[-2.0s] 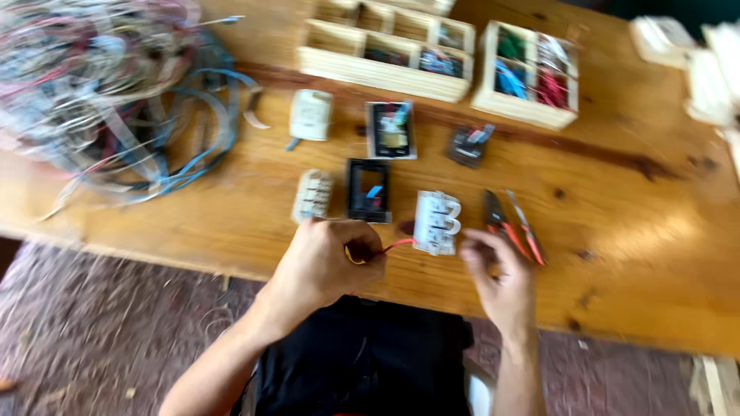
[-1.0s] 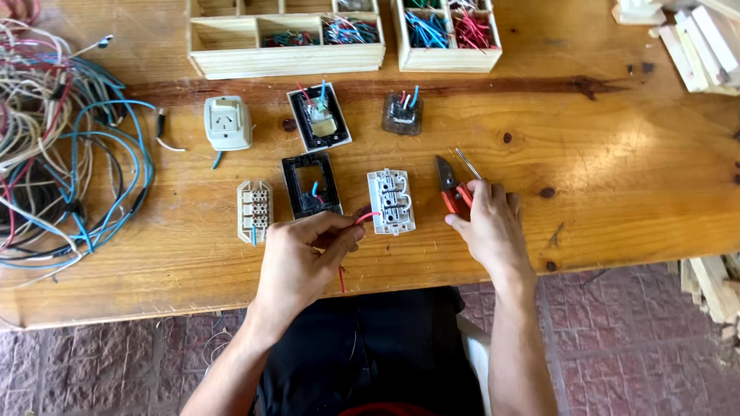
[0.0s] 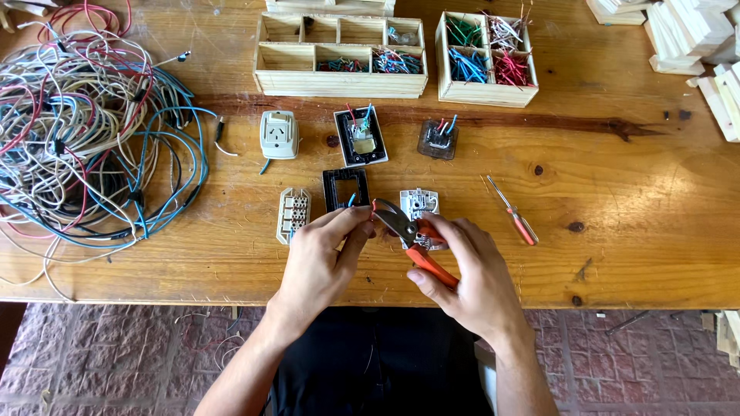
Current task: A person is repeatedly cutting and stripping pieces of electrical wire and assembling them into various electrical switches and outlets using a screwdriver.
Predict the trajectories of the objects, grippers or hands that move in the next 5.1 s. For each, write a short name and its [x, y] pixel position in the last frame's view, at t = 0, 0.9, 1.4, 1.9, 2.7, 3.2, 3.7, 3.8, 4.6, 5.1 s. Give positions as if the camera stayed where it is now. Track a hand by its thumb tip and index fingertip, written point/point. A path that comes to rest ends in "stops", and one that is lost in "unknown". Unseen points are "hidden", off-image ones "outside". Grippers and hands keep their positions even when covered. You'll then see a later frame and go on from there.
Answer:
orange-handled cutting shears: [414, 240] [410, 247] [405, 254] [415, 276] [401, 253] [393, 258] [403, 256] [404, 252] [409, 256] [402, 304]
long red wire: [370, 214] [376, 211] [372, 219] [373, 258] [363, 221] [359, 220] [367, 229] [369, 227] [339, 244] [350, 290]
left hand: [363, 219]/[379, 215] [370, 219]/[379, 214] [364, 226]/[366, 223] [369, 249]/[373, 269] [362, 225]/[367, 228] [365, 230]/[347, 234] [377, 238]/[363, 238] [378, 237]/[363, 237] [353, 218]/[363, 203] [361, 277]/[367, 285]
right hand: [410, 270]/[423, 213] [405, 273]/[400, 221] [406, 282]/[404, 246] [410, 304]/[414, 241] [394, 276]/[412, 229] [388, 281]/[400, 236] [408, 283]/[395, 238] [412, 278]/[393, 237] [421, 278]/[400, 239] [424, 325]/[386, 288]

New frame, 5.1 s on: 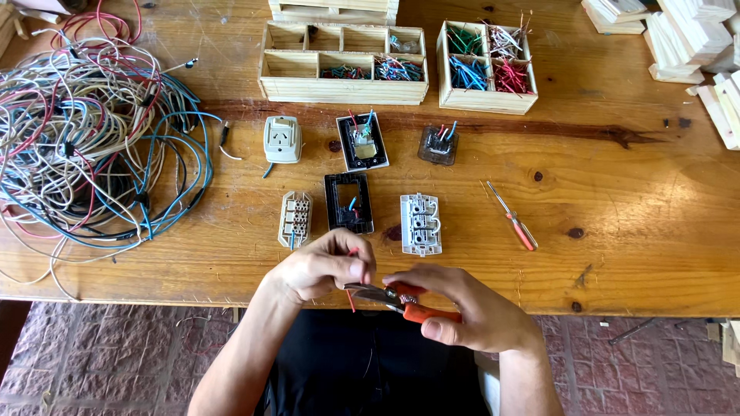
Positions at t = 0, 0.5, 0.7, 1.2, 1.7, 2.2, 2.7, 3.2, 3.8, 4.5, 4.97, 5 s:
orange-handled cutting shears: [401, 303] [527, 229] [535, 238] [512, 208] [475, 228] [472, 225] [472, 225] [472, 225] [474, 227] [477, 230] [512, 175] [522, 177]
long red wire: [350, 289] [391, 284] [384, 280] [370, 269] [356, 244] [355, 238] [336, 242] [329, 197] [375, 226] [376, 218] [368, 202] [367, 201]
left hand: [361, 276]/[367, 285] [419, 289]/[418, 296] [418, 285]/[419, 287] [405, 267]/[406, 273] [392, 236]/[402, 242] [387, 234]/[393, 237] [363, 237]/[367, 230] [313, 215]/[343, 214] [360, 227]/[379, 227] [361, 226]/[371, 231] [341, 211]/[361, 216] [341, 211]/[361, 216]
right hand: [423, 323]/[386, 288] [525, 263]/[492, 219] [521, 273]/[499, 224] [509, 236]/[506, 204] [456, 240]/[488, 215] [394, 227]/[390, 226] [356, 17]/[363, 24] [374, 47]/[376, 40] [386, 231]/[378, 222] [481, 223]/[504, 205] [494, 215]/[515, 188] [505, 206]/[521, 181]

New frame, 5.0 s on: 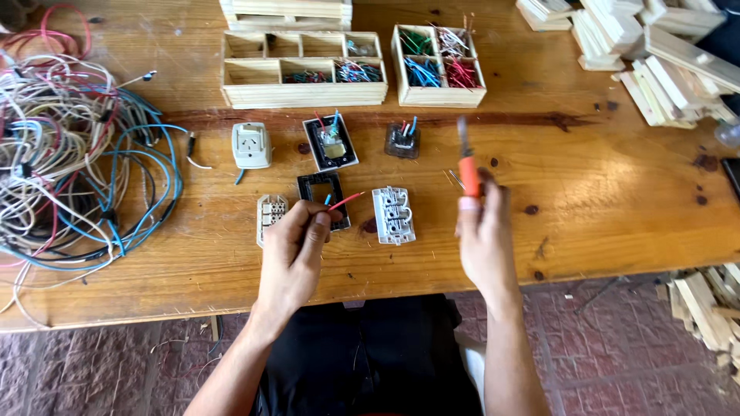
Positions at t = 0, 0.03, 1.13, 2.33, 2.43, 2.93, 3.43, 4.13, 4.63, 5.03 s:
orange-handled cutting shears: [468, 168] [477, 169] [375, 230] [482, 190] [473, 196] [464, 207] [452, 217] [458, 208] stops
long red wire: [342, 203] [341, 202] [320, 191] [365, 232] [382, 251] [366, 256] [362, 230] [335, 282] [344, 279] [352, 276]
left hand: [318, 214]/[337, 217] [318, 213]/[337, 216] [311, 206]/[324, 217] [361, 231]/[369, 232] [380, 244]/[390, 249] [388, 253]/[395, 260] [363, 231]/[373, 234] [367, 226]/[371, 234] [379, 236]/[385, 232] [378, 239]/[374, 231]
right hand: [457, 205]/[472, 179] [465, 196]/[477, 172] [372, 262]/[375, 204] [469, 221]/[440, 181] [460, 225]/[433, 188] [450, 247]/[424, 201] [436, 235]/[459, 214] [377, 233]/[368, 216] [386, 232]/[386, 230] [374, 244]/[365, 228]

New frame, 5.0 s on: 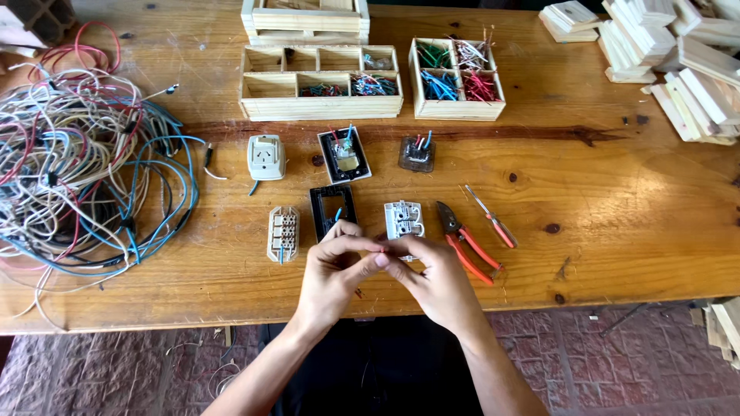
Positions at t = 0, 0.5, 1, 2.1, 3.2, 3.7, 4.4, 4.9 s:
white triple switch module: [405, 223] [405, 223] [405, 223] [405, 223] [414, 213] [394, 263] [391, 268] [387, 268]
short red wire piece: [385, 251] [421, 225] [424, 232] [406, 240] [458, 218] [411, 268] [404, 265] [399, 261]
left hand: [386, 255]/[382, 246] [364, 258]/[383, 241] [379, 262]/[384, 250] [390, 248]/[391, 244] [409, 244]/[409, 196] [411, 299]/[389, 241] [411, 308]/[393, 248] [411, 307]/[388, 243]
right hand: [380, 260]/[372, 243] [416, 239]/[415, 235] [423, 237]/[425, 230] [401, 247]/[401, 239] [451, 222]/[454, 215] [426, 269]/[420, 265] [417, 268]/[414, 265] [412, 267]/[408, 265]

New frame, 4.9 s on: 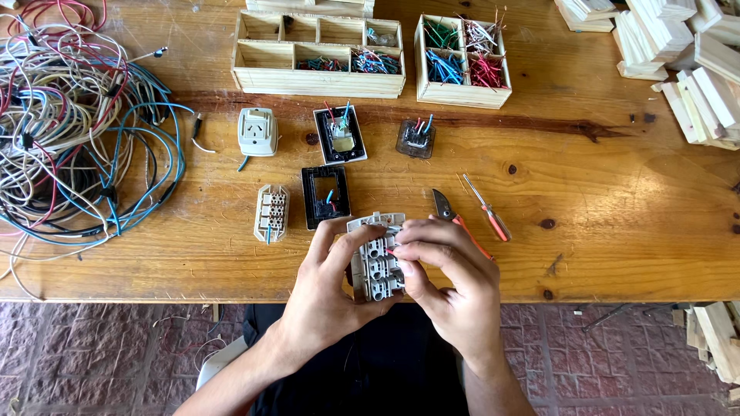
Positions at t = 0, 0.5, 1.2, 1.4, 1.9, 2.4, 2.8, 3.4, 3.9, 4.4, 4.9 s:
red-handled screwdriver: [487, 208] [487, 208] [487, 208] [487, 208] [487, 208] [486, 207] [467, 235] [435, 254] stops
white triple switch module: [377, 258] [379, 258] [377, 260] [371, 256] [375, 256] [369, 244] [345, 240] [360, 237] [351, 234] [353, 235] [360, 239]
short red wire piece: [391, 251] [393, 248] [392, 247] [389, 247] [390, 245] [357, 200] [334, 199] [343, 207] [331, 206] [330, 211] [337, 214]
left hand: [401, 298]/[380, 231] [398, 295]/[385, 230] [396, 299]/[387, 235] [391, 293]/[381, 234] [394, 292]/[376, 224] [357, 268]/[358, 194] [330, 278]/[355, 192] [371, 274]/[358, 195] [363, 268]/[348, 194] [365, 269]/[350, 201] [371, 271]/[357, 203]
right hand: [404, 258]/[400, 255] [408, 249]/[401, 245] [401, 250]/[397, 246] [395, 248]/[399, 243] [394, 265]/[401, 226] [483, 222]/[497, 209] [465, 232]/[463, 207] [423, 270]/[423, 244] [413, 272]/[439, 229] [411, 265]/[431, 232] [417, 277]/[428, 243]

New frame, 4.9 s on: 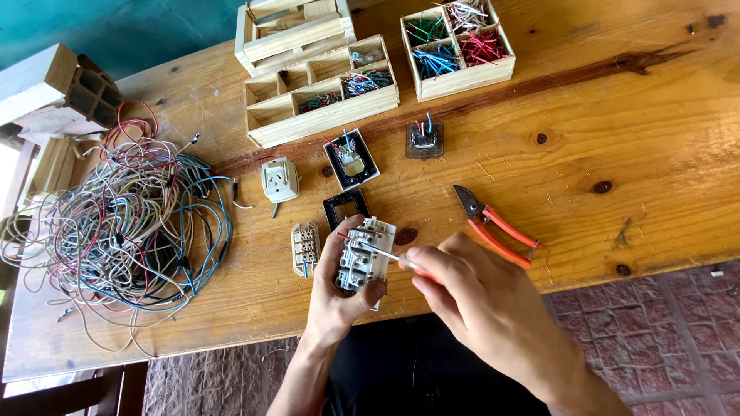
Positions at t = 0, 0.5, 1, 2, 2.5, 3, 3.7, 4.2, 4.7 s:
red-handled screwdriver: [404, 261] [410, 255] [401, 257] [401, 263] [396, 251] [462, 209] [491, 182] [486, 190] [486, 190]
white triple switch module: [365, 257] [366, 254] [358, 252] [347, 254] [344, 253] [346, 241] [381, 247] [395, 248] [419, 231]
short red wire piece: [343, 237] [344, 234] [335, 231] [324, 241] [326, 243] hidden hidden [392, 226] hidden
left hand: [384, 284]/[364, 221] [388, 282]/[364, 220] [377, 279]/[354, 219] [368, 279]/[339, 219] [366, 277]/[334, 218] [366, 260]/[334, 208] [398, 288]/[371, 211] [414, 279]/[380, 210] [384, 271]/[373, 275]
right hand: [423, 283]/[416, 249] [420, 272]/[424, 229] [420, 273]/[419, 258] [406, 286]/[419, 264] [406, 273]/[405, 244] [468, 226]/[475, 227] [498, 200]/[500, 181] [408, 298]/[389, 205] [437, 273]/[418, 196]

